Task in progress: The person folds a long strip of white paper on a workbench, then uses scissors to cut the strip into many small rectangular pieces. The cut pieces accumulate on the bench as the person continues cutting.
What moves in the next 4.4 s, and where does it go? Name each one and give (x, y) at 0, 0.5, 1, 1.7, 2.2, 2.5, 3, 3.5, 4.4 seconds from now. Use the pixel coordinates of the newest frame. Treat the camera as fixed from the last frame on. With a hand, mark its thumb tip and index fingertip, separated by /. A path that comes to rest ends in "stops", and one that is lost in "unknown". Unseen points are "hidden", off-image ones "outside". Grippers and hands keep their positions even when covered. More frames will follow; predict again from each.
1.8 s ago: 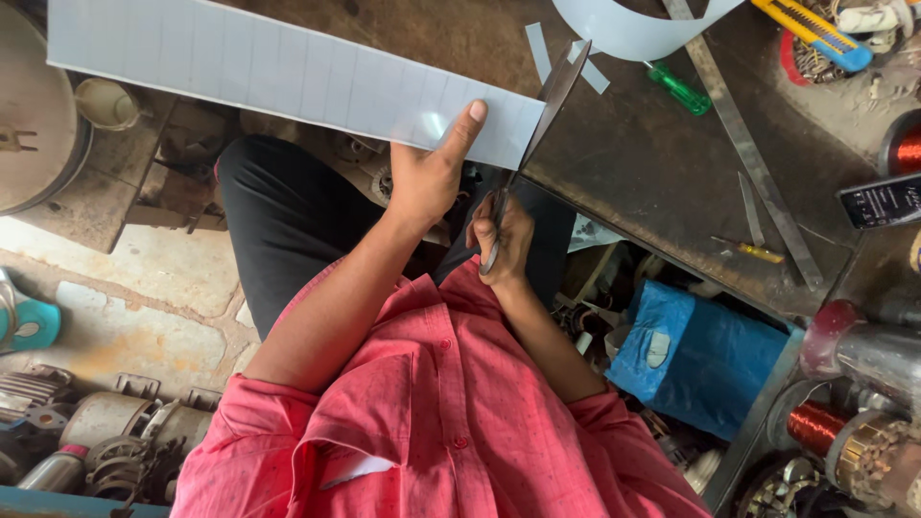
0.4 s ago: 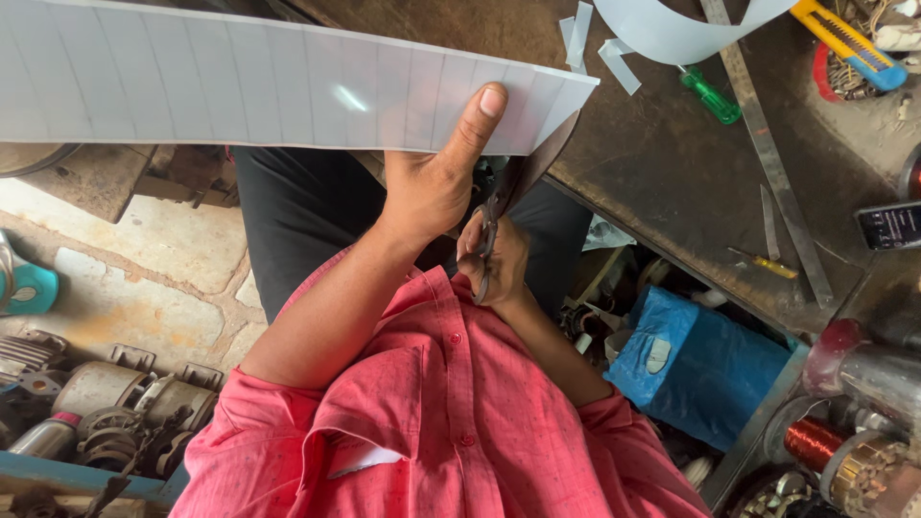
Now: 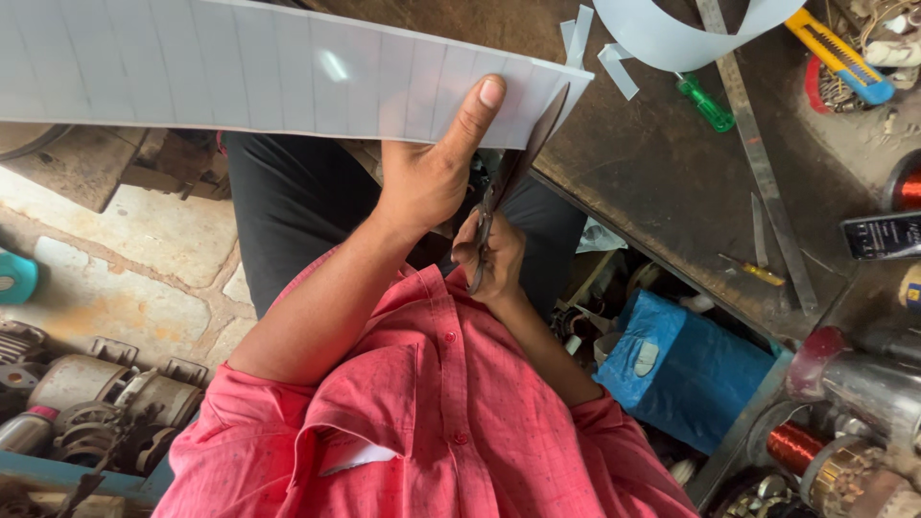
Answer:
long white lined paper strip: (273, 72) (284, 85) (278, 71) (307, 59) (266, 42) (258, 61) (232, 65) (243, 77) (279, 102)
large dark metal scissors: (501, 187) (520, 195) (519, 189) (521, 172) (485, 170) (488, 174) (495, 187) (499, 186) (519, 196)
left hand: (494, 92)/(498, 100) (519, 122)/(514, 137) (515, 118)/(511, 122) (486, 80)/(481, 79) (476, 66)/(476, 67) (479, 74)/(480, 81) (480, 84)/(491, 102) (494, 95)/(497, 98) (515, 136)/(512, 139)
right hand: (454, 252)/(468, 235) (475, 258)/(481, 230) (467, 235)/(476, 232) (486, 238)/(478, 216) (448, 250)/(457, 223) (448, 252)/(461, 227) (456, 266)/(460, 223) (456, 255)/(464, 226) (473, 258)/(478, 191)

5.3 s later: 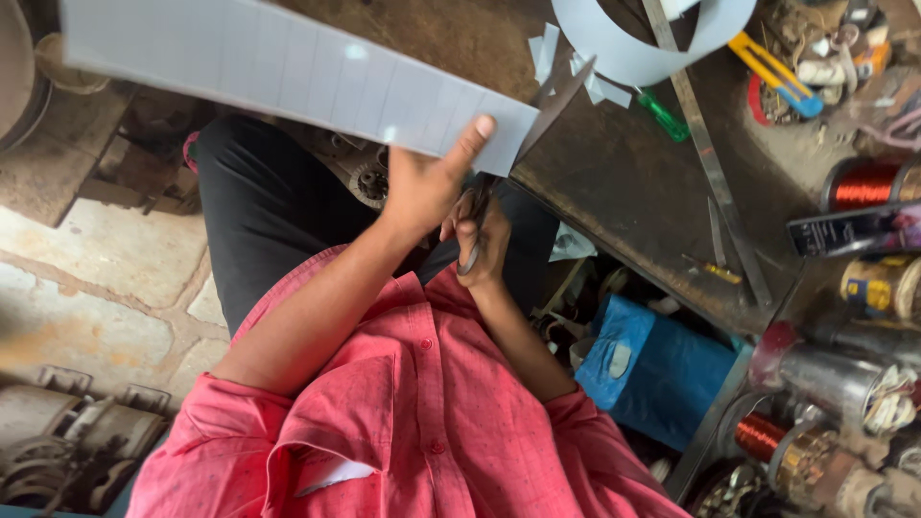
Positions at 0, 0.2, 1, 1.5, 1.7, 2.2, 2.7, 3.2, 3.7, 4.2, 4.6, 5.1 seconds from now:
long white lined paper strip: (302, 75) (323, 62) (263, 71) (261, 80) (260, 74) (279, 86) (277, 115) (304, 86) (338, 69) (320, 58) (294, 36) (329, 37)
large dark metal scissors: (492, 180) (496, 175) (466, 192) (468, 194) (468, 191) (464, 194) (463, 197) (477, 169) (484, 158) (486, 154) (453, 146) (459, 136)
left hand: (484, 126)/(477, 133) (477, 110)/(471, 115) (457, 98)/(458, 100) (465, 99)/(466, 111) (462, 98)/(461, 105) (464, 114)/(462, 117) (456, 138)/(457, 148) (473, 113)/(468, 126) (475, 97)/(469, 104) (445, 74)/(440, 74) (391, 21)/(391, 18) (435, 38)/(432, 35)
right hand: (466, 227)/(458, 213) (465, 227)/(459, 218) (427, 268)/(437, 234) (431, 259)/(442, 236) (427, 253)/(440, 235) (429, 242)/(436, 220) (424, 245)/(438, 235) (436, 211)/(441, 214) (449, 192)/(447, 195) (455, 194)/(449, 185) (430, 218)/(423, 199) (427, 210)/(423, 195)

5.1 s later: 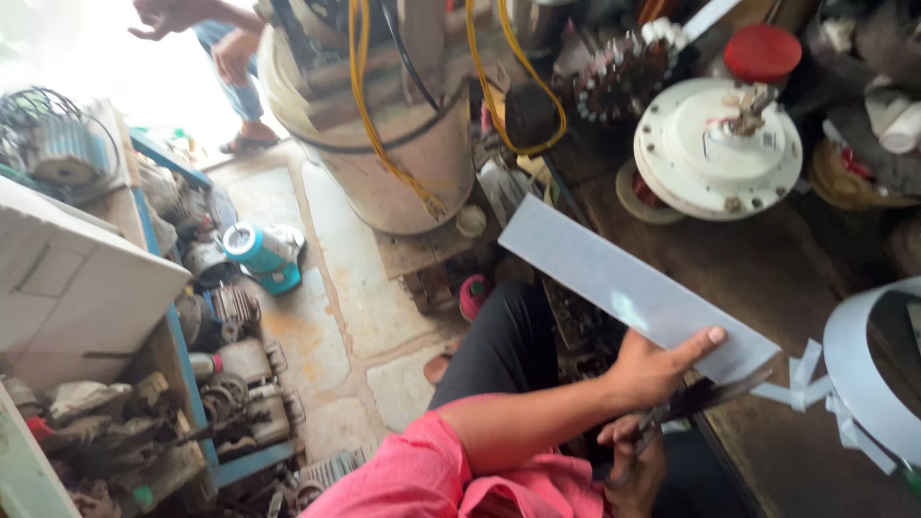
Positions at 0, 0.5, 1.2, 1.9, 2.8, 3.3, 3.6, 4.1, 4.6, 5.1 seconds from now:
long white lined paper strip: (636, 294) (605, 291) (586, 291) (580, 288) (575, 316) (582, 318) (617, 324) (598, 298) (595, 303) (596, 311)
large dark metal scissors: (684, 403) (665, 417) (663, 440) (667, 442) (676, 466) (671, 448) (698, 450) (674, 436) (668, 438) (666, 443)
left hand: (716, 333)/(712, 329) (700, 344)/(692, 341) (711, 366)/(706, 368) (723, 374)/(721, 375) (716, 420)/(709, 424) (702, 407)/(692, 406) (697, 391)/(686, 389) (684, 350)/(678, 350) (702, 367)/(700, 362) (710, 374)/(704, 376)
right hand: (623, 441)/(621, 427) (612, 462)/(609, 449) (601, 476)/(614, 464) (610, 467)/(616, 461) (615, 469)/(627, 455) (618, 464)/(620, 461) (645, 468)/(638, 459) (616, 471)/(622, 452) (602, 474)/(617, 461) (607, 473)/(620, 463)

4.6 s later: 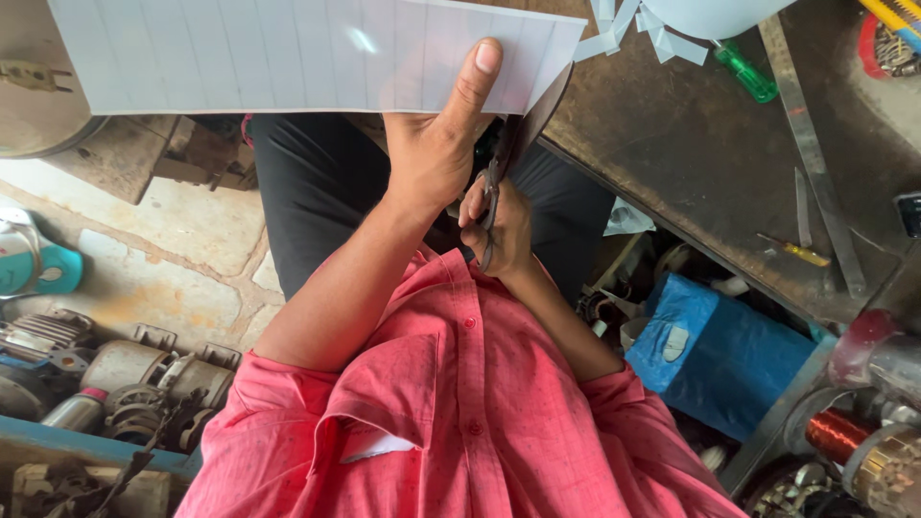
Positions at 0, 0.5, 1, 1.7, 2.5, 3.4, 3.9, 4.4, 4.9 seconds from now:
long white lined paper strip: (317, 53) (328, 64) (319, 60) (344, 98) (388, 68) (334, 59) (329, 50) (361, 92) (348, 82)
large dark metal scissors: (507, 155) (507, 161) (516, 156) (526, 172) (536, 137) (501, 159) (505, 144) (525, 169) (524, 161)
left hand: (487, 54)/(487, 47) (499, 58)/(499, 64) (502, 58)/(501, 71) (524, 107)/(521, 113) (503, 75)/(498, 78) (485, 59)/(485, 68) (488, 50)/(490, 61) (517, 105)/(521, 105) (518, 96)/(517, 103)
right hand: (463, 239)/(477, 208) (467, 234)/(481, 207) (467, 223)/(481, 212) (479, 223)/(487, 193) (500, 203)/(494, 192) (461, 233)/(475, 210) (460, 218)/(471, 208) (482, 228)/(483, 189) (471, 208)/(484, 207)

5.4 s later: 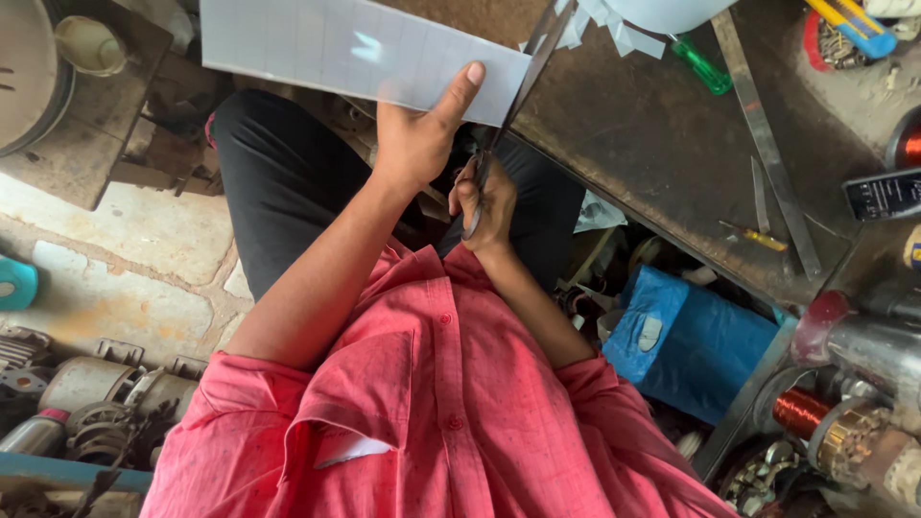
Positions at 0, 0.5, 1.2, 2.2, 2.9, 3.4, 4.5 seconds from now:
long white lined paper strip: (360, 53) (296, 39) (312, 69) (343, 109) (346, 93) (359, 43) (344, 59)
large dark metal scissors: (495, 141) (462, 153) (468, 170) (481, 175) (488, 158) (492, 138) (469, 158)
left hand: (477, 70)/(474, 75) (420, 36)/(414, 25) (465, 72)/(459, 77) (486, 114)/(483, 123) (487, 108)/(481, 119) (457, 41)/(451, 44) (469, 56)/(467, 62)
right hand: (466, 185)/(463, 178) (431, 233)/(433, 198) (432, 244)/(443, 204) (437, 228)/(446, 195) (448, 212)/(453, 197) (461, 204)/(455, 183) (431, 230)/(443, 204)

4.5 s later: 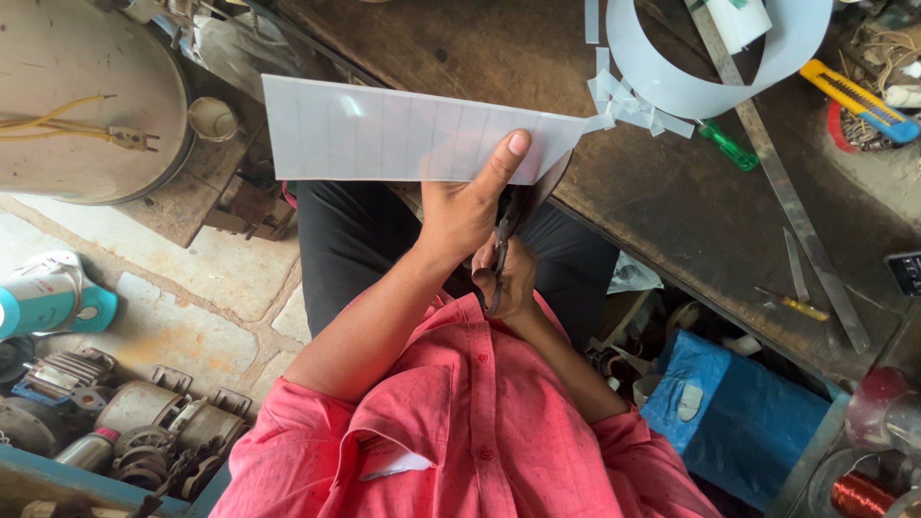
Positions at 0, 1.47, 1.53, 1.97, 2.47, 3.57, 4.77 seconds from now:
long white lined paper strip: (420, 138) (429, 170) (436, 161) (523, 101) (488, 125) (424, 123) (426, 135)
large dark metal scissors: (512, 219) (525, 231) (526, 222) (573, 170) (550, 201) (516, 214) (515, 215)
left hand: (520, 139)/(517, 142) (530, 181)/(528, 195) (533, 174)/(532, 182) (567, 117)/(556, 110) (544, 140)/(541, 142) (501, 119)/(502, 118) (509, 132)/(511, 134)
right hand: (476, 279)/(486, 258) (491, 261)/(495, 254) (487, 256)/(502, 243) (548, 207)/(534, 208) (530, 217)/(520, 221) (481, 287)/(489, 259) (472, 268)/(485, 266)

